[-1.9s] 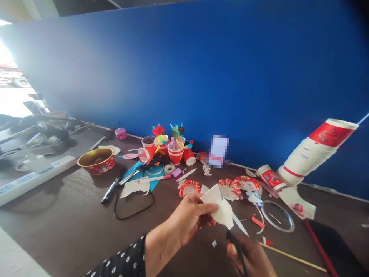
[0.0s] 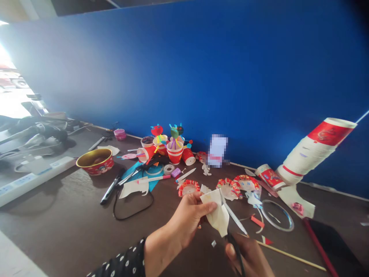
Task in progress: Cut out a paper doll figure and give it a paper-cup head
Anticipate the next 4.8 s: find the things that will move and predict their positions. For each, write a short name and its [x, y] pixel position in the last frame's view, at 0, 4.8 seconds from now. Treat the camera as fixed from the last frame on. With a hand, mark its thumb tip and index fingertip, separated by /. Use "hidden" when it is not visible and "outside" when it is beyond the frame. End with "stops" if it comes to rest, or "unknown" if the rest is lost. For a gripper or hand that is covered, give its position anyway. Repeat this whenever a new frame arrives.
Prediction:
white paper piece: [217, 212] [224, 216]
black-handled scissors: [228, 233] [233, 239]
left hand: [221, 203]/[217, 204] [217, 203]/[210, 206]
right hand: [225, 240]/[225, 258] [231, 242]/[236, 261]

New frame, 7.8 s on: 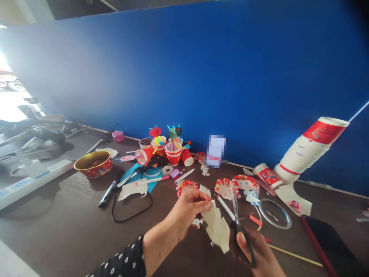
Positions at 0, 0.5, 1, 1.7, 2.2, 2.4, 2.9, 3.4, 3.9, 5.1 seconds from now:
white paper piece: [217, 226] [218, 229] [207, 212] [216, 248] [213, 208] [208, 199] [208, 200] [208, 200] [208, 200] [209, 208]
black-handled scissors: [237, 221] [238, 230] [232, 225] [238, 228] [234, 222] [226, 226] stops
left hand: [214, 204]/[211, 204] [224, 214]/[226, 220] [214, 197]/[216, 201] [227, 227]/[232, 233] [220, 209]/[214, 210] [212, 201]/[205, 203] [213, 204]/[209, 203] [213, 204]/[209, 202] [212, 204]/[206, 202] [215, 212]/[206, 200]
right hand: [233, 232]/[234, 253] [222, 237]/[228, 246] [228, 233]/[232, 254] [224, 237]/[236, 249] [228, 231]/[233, 253] [228, 242]/[226, 259] [228, 244]/[230, 261] [224, 242]/[234, 260] [219, 242]/[238, 263] [221, 239]/[235, 261]

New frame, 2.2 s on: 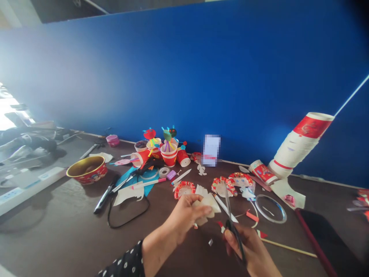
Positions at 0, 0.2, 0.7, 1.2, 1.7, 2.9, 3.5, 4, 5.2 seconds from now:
white paper piece: [209, 207] [204, 198] [204, 199] [204, 200] [203, 200] [205, 207] [215, 241] [219, 212] [216, 207]
black-handled scissors: [230, 219] [222, 224] [222, 226] [222, 227] [223, 227] [222, 227] [236, 220] [250, 217] [239, 215]
left hand: [216, 208]/[210, 209] [208, 200]/[201, 203] [208, 202]/[205, 202] [209, 203]/[205, 202] [208, 203]/[202, 202] [210, 211]/[202, 199] [218, 239]/[215, 224] [229, 230]/[227, 226] [217, 218]/[212, 220]
right hand: [224, 229]/[230, 251] [224, 239]/[223, 257] [223, 241]/[228, 259] [221, 240]/[231, 257] [216, 240]/[236, 260] [218, 237]/[232, 258] [222, 234]/[232, 244] [232, 223]/[234, 228] [223, 227]/[233, 241]

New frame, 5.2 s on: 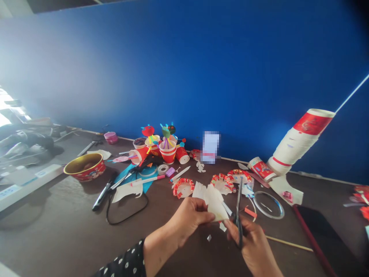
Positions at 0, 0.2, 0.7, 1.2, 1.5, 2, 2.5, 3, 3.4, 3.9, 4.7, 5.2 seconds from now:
white paper piece: [215, 204] [201, 185] [196, 179] [201, 185] [201, 184] [200, 183] [202, 183] [204, 186] [204, 187] [204, 187] [205, 189] [205, 193]
black-handled scissors: [238, 212] [228, 215] [218, 224] stops
left hand: [216, 215]/[211, 217] [204, 196]/[202, 198] [200, 188]/[197, 193] [206, 194]/[203, 199] [205, 195]/[204, 199] [205, 194]/[203, 197] [204, 193]/[199, 199] [205, 196]/[200, 199] [205, 197]/[201, 200] [205, 196]/[201, 200] [207, 198]/[201, 200] [208, 198]/[206, 201]
right hand: [222, 223]/[231, 237] [221, 224]/[226, 244] [213, 237]/[226, 255] [212, 237]/[226, 258] [212, 236]/[230, 256] [213, 237]/[230, 255] [217, 238]/[228, 255] [217, 240]/[229, 256] [216, 237]/[230, 256] [215, 237]/[230, 255] [214, 236]/[226, 254] [213, 236]/[230, 252]

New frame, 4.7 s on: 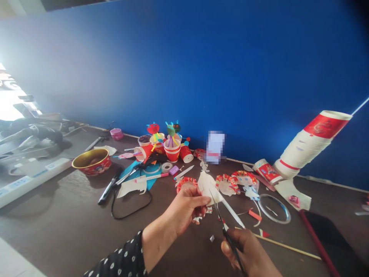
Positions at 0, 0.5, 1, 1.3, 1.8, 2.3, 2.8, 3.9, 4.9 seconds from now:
white paper piece: [209, 189] [210, 193] [210, 194] [209, 195] [212, 198] [212, 196] [226, 218] [220, 212] [205, 184]
black-handled scissors: [223, 226] [223, 225] [224, 224] [224, 224] [229, 225] [249, 216] [255, 222] [242, 216] [230, 230]
left hand: [212, 199]/[205, 199] [212, 198]/[210, 201] [214, 199]/[211, 202] [214, 203]/[212, 205] [213, 198]/[211, 196] [212, 197]/[212, 195] [225, 218]/[228, 214] [227, 218]/[229, 220] [207, 193]/[202, 194]
right hand: [219, 237]/[230, 255] [217, 237]/[234, 254] [216, 236]/[232, 254] [217, 237]/[232, 253] [230, 242]/[232, 255] [235, 228]/[234, 236] [234, 226]/[236, 235] [232, 223]/[229, 229] [224, 250]/[241, 261]

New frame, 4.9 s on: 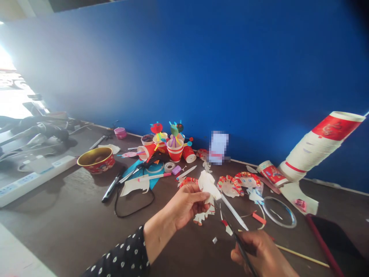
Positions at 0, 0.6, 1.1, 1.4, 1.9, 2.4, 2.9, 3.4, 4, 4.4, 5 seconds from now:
white paper piece: [209, 185] [208, 185] [208, 184] [207, 183] [208, 184] [223, 207] [215, 199] [216, 208] [203, 185] [207, 189] [209, 190]
black-handled scissors: [234, 232] [233, 232] [233, 233] [233, 234] [236, 228] [244, 218] [246, 216] [242, 217] [227, 228] [227, 232] [227, 232]
left hand: [211, 194]/[205, 195] [211, 193]/[207, 195] [210, 194]/[206, 194] [211, 193]/[203, 194] [212, 195]/[211, 197] [229, 219]/[230, 221] [221, 210]/[223, 211] [231, 223]/[230, 222] [212, 199]/[209, 195] [215, 205]/[215, 194] [217, 210]/[218, 196]
right hand: [227, 253]/[246, 265] [227, 252]/[243, 266] [229, 252]/[241, 268] [227, 251]/[242, 266] [233, 250]/[239, 261] [227, 222]/[224, 226] [229, 219]/[229, 223] [226, 223]/[233, 234] [221, 244]/[233, 257] [220, 247]/[234, 261] [220, 244]/[234, 261]

